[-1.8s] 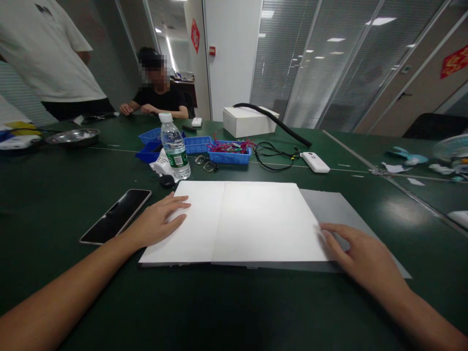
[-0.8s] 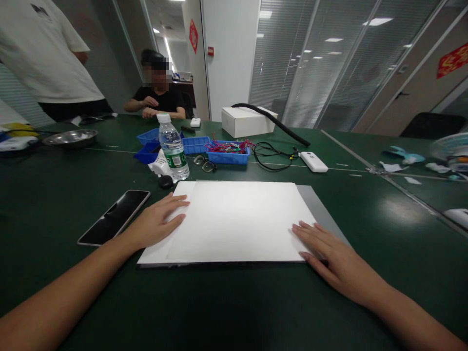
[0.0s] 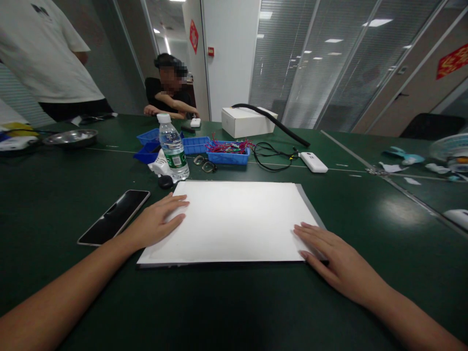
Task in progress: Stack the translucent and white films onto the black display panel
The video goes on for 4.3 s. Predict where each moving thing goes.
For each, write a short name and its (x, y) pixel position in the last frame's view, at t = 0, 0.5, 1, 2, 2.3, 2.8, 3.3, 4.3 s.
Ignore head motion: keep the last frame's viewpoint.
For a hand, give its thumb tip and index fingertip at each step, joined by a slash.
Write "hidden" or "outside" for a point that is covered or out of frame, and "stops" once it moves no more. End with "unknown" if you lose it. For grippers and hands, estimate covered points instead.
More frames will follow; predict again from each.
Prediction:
white film sheet: (234, 219) (234, 219) (234, 219) (238, 220) (239, 219) (238, 220) (246, 221) (252, 220)
translucent film sheet: (241, 220) (236, 220) (236, 220) (238, 220) (239, 220) (238, 220) (246, 221) (252, 220)
left hand: (187, 217)/(189, 204) (187, 218)/(189, 204) (187, 218)/(189, 204) (184, 228)/(193, 210) (184, 229)/(193, 210) (184, 228)/(193, 209) (187, 227)/(197, 210) (189, 226)/(199, 209)
right hand: (306, 254)/(293, 231) (303, 260)/(288, 236) (301, 263)/(286, 237) (303, 262)/(289, 242) (303, 263)/(288, 242) (318, 230)/(322, 217) (333, 222)/(326, 215) (343, 218)/(335, 206)

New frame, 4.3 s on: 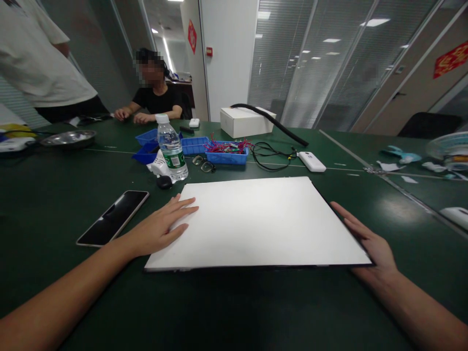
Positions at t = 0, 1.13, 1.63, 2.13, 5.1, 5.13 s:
black display panel: (256, 266) (258, 270) (264, 262) (267, 250) hidden hidden
left hand: (187, 226)/(197, 209) (181, 217)/(191, 208) (180, 218)/(189, 208) (179, 218)/(192, 213) (185, 221)/(196, 218) (185, 221)/(196, 218)
right hand: (340, 217)/(332, 205) (335, 221)/(325, 214) unknown

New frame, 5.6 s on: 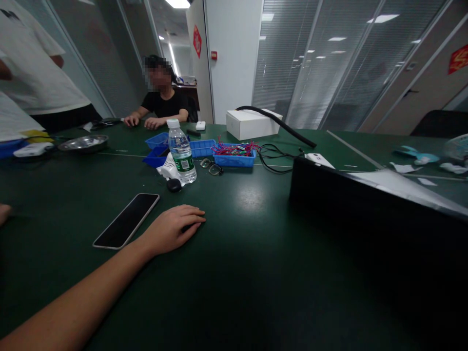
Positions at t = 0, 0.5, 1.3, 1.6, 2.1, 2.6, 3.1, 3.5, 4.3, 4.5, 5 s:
translucent film sheet: hidden (416, 214) (422, 214) (432, 220) (462, 238) (401, 198) (308, 229) (300, 223) (280, 224) stops
left hand: (197, 224)/(207, 223) (178, 204)/(188, 203) (200, 226)/(209, 211) (202, 227)/(209, 212) (201, 228)/(209, 215) (202, 227)/(212, 216) (208, 226)/(215, 211) (200, 213)/(207, 199) (207, 225)/(215, 208) (206, 221)/(215, 209) (204, 218)/(209, 207)

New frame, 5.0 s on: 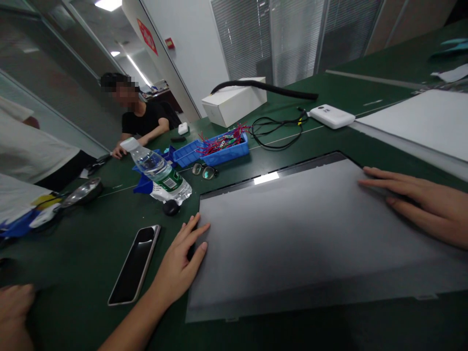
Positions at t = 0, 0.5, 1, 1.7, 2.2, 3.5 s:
left hand: (206, 242)/(210, 224) (204, 243)/(204, 219) (206, 253)/(209, 222) (211, 254)/(211, 223) (204, 251)/(209, 224) (212, 260)/(214, 227)
right hand: (389, 205)/(363, 181) (391, 215)/(361, 192) (387, 211)/(358, 188) (382, 203)/(360, 187) (386, 199)/(362, 185) (391, 198)/(363, 184)

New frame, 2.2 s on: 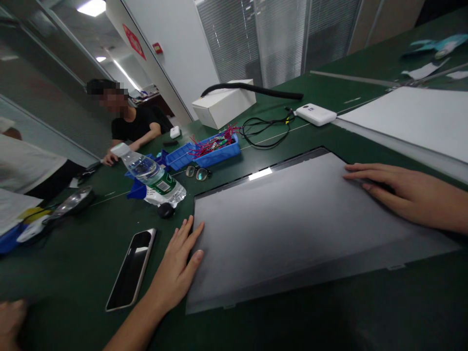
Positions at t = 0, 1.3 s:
left hand: (199, 249)/(203, 223) (207, 257)/(208, 225)

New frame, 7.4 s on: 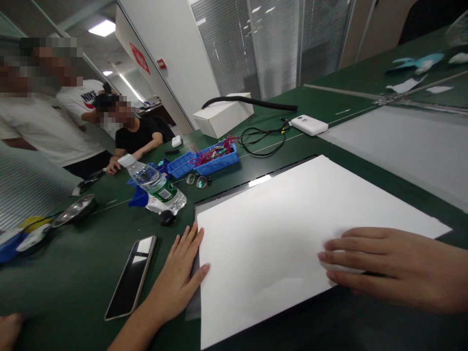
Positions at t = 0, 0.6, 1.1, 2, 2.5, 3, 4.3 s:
white film sheet: (292, 236) (284, 237) (282, 237) (277, 235) (277, 235) (277, 235) (276, 227)
right hand: (361, 282)/(327, 278) (352, 272)/(317, 247) (353, 271)/(317, 249) (359, 267)/(320, 237) (360, 267)/(322, 234) (367, 263)/(327, 234) (354, 256)/(319, 224)

